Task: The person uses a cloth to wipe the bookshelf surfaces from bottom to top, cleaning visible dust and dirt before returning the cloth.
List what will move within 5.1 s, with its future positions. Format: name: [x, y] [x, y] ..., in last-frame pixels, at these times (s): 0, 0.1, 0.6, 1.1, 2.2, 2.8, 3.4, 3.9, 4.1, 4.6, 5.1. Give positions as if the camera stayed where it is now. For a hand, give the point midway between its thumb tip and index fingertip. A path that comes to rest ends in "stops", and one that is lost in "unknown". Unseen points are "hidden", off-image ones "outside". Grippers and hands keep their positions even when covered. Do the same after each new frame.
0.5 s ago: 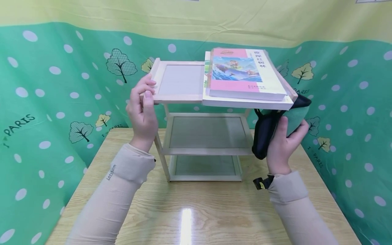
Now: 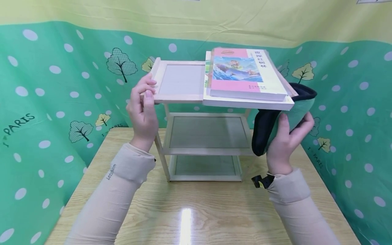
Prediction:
green and black cloth: [279, 120] [278, 121] [270, 127] [265, 133] [260, 140] [263, 142] [266, 139] [271, 133] [274, 128] [263, 136] [258, 144]
right hand: [293, 109] [290, 107] [276, 107] [271, 118] [265, 130] [273, 131] [281, 121] [289, 107] [289, 105] [271, 125] [267, 137]

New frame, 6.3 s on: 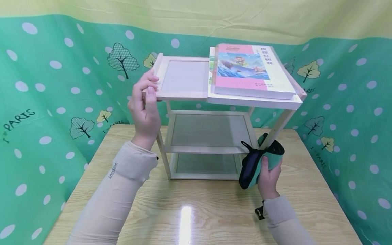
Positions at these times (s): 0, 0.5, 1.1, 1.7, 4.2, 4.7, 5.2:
green and black cloth: [259, 162] [250, 171] [246, 175] [244, 177] [251, 172] [249, 173] [252, 170]
right hand: [267, 153] [256, 162] [251, 166] [250, 167] [257, 147] [254, 147] unknown

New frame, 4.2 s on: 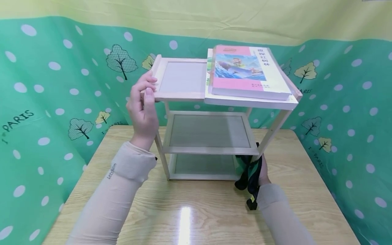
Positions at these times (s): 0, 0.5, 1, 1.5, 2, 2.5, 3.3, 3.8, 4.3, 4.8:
green and black cloth: [249, 171] [247, 173] [250, 170] [252, 168] [246, 173] [242, 178] [242, 179] [246, 176] [245, 176] [242, 183]

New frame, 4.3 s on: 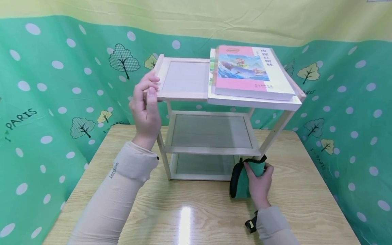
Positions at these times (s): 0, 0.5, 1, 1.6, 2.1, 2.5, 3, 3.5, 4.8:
green and black cloth: [246, 177] [243, 184] [243, 185] [250, 174] [248, 175] [243, 184] [249, 184] [255, 183] [225, 153]
right hand: [253, 164] [249, 169] [247, 173] [257, 161] [254, 164] [247, 171] [254, 176] [259, 176] [224, 145]

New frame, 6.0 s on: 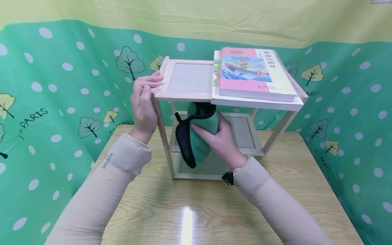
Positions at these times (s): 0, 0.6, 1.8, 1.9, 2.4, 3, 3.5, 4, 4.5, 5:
green and black cloth: [195, 132] [176, 130] [159, 128] [159, 128] [158, 128] [160, 132] [161, 132] [161, 132] [162, 134] [162, 137]
right hand: [195, 119] [174, 114] [151, 108] [152, 108] [152, 110] [151, 122] [151, 123] [151, 123] [152, 126] [153, 130]

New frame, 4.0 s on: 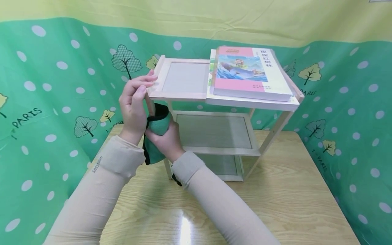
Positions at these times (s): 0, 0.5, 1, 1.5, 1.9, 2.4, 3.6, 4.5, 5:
green and black cloth: [157, 132] [157, 134] [158, 137] [160, 137] [159, 137] [158, 136] [158, 133] [158, 141] [159, 148]
right hand: [147, 123] [147, 125] [148, 130] [149, 126] [152, 123] [158, 103] [153, 97] [150, 131] [157, 147]

